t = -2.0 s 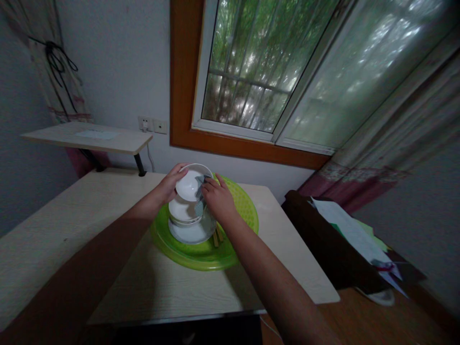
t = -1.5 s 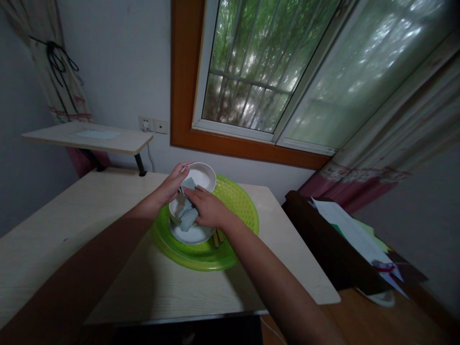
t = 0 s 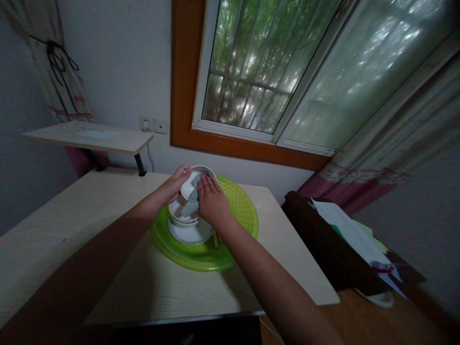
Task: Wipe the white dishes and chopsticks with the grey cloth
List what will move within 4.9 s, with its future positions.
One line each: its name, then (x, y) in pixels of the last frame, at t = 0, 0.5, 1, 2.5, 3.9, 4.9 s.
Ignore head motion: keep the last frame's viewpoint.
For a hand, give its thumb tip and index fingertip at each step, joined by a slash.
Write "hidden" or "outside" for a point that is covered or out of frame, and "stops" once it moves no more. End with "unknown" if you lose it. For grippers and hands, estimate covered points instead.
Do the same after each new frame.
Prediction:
white bowl with pink flower pattern: (198, 183) (197, 182) (200, 184) (197, 181) (187, 176) (195, 178)
grey cloth: (193, 194) (189, 206) (186, 208) (190, 203) (188, 196) (195, 187)
left hand: (192, 170)/(194, 169) (189, 169)/(191, 168) (191, 172)/(192, 172) (188, 169)/(192, 166) (180, 163)/(181, 161) (185, 166)/(186, 168)
right hand: (195, 204)/(200, 181) (191, 214)/(187, 194) (186, 216)/(182, 189) (194, 209)/(187, 196) (193, 216)/(190, 189) (198, 196)/(193, 191)

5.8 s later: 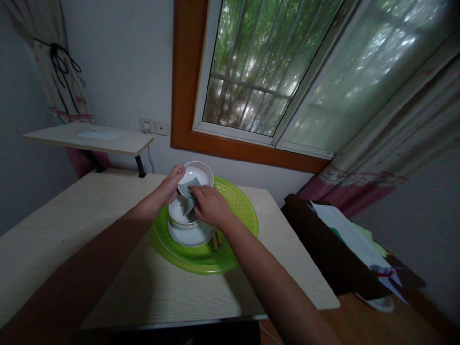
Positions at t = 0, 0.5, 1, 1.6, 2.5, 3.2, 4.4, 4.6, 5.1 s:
grey cloth: (190, 194) (189, 196) (192, 198) (199, 192) (188, 194) (191, 193) (199, 205) (196, 202) (201, 199)
left hand: (186, 169)/(186, 170) (186, 169)/(187, 170) (187, 169)/(187, 169) (185, 167)/(187, 167) (183, 166)/(188, 163) (185, 166)/(189, 161) (190, 172)/(188, 162) (190, 171)/(189, 160) (196, 193)/(194, 167)
right hand: (196, 205)/(190, 190) (190, 202)/(188, 191) (189, 206)/(190, 193) (198, 199)/(194, 195) (186, 212)/(184, 193) (191, 210)/(187, 193) (198, 198)/(197, 195) (198, 197)/(197, 193) (212, 184)/(210, 183)

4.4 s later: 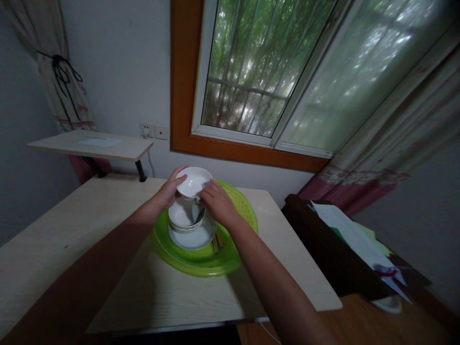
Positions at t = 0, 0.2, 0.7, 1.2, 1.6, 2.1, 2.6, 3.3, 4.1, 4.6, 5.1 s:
white bowl with pink flower pattern: (194, 182) (194, 184) (198, 183) (195, 190) (194, 197) (189, 191) (191, 192) (191, 195) (193, 185) stops
grey cloth: (198, 208) (195, 206) (200, 203) (205, 206) (211, 201) (204, 203) (200, 208) (198, 206) stops
left hand: (189, 176)/(187, 166) (189, 175)/(188, 164) (195, 197)/(193, 171) (193, 200)/(188, 184) (193, 200)/(186, 186) (192, 195)/(183, 183) (193, 199)/(185, 184) (194, 201)/(187, 187) (190, 194)/(181, 181) (193, 199)/(189, 183) (192, 199)/(186, 184)
right hand: (198, 202)/(196, 198) (197, 200)/(196, 196) (210, 188)/(209, 186) (213, 185)/(210, 187) (213, 183)/(209, 178) (205, 193)/(201, 182) (207, 190)/(203, 179) (195, 201)/(195, 180) (201, 195)/(209, 176) (202, 197)/(205, 177) (201, 196)/(202, 176)

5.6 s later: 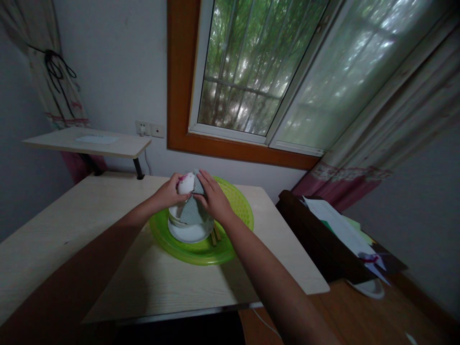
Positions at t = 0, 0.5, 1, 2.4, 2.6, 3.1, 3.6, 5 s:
left hand: (190, 196)/(185, 181) (190, 193)/(183, 180) (190, 195)/(184, 181) (188, 191)/(181, 179) (190, 195)/(183, 181) (189, 194)/(182, 180) (189, 194)/(183, 181) (186, 187)/(178, 176)
right hand: (195, 196)/(197, 173) (207, 193)/(196, 178) (197, 194)/(203, 171) (204, 194)/(197, 176) (194, 199)/(202, 171) (201, 193)/(203, 172) stops

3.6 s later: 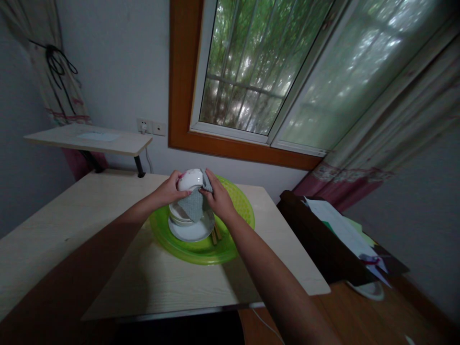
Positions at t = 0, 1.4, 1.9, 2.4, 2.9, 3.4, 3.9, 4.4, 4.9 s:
grey cloth: (195, 200) (197, 198) (201, 199) (203, 196) (199, 190) (201, 191) (219, 191) (219, 189) (203, 177)
right hand: (202, 190)/(205, 170) (202, 189)/(206, 176) (203, 191)/(212, 170) (203, 196)/(207, 171) (208, 193)/(198, 177) (210, 193)/(203, 172) (225, 181)/(225, 179) (219, 181)/(220, 181) (206, 190)/(200, 176)

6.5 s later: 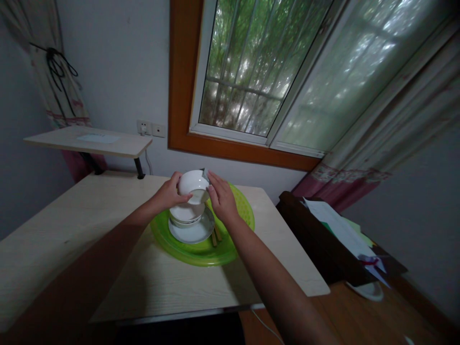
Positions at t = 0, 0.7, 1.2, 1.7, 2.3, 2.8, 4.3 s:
grey cloth: (206, 177) (215, 187) (215, 184) (205, 179) (205, 181) (204, 178) (210, 178)
right hand: (210, 188)/(205, 174) (203, 192)/(211, 173) (205, 192)/(211, 173) (201, 197)/(203, 176) (209, 189)/(202, 177) (208, 188)/(202, 176) (203, 195)/(208, 174)

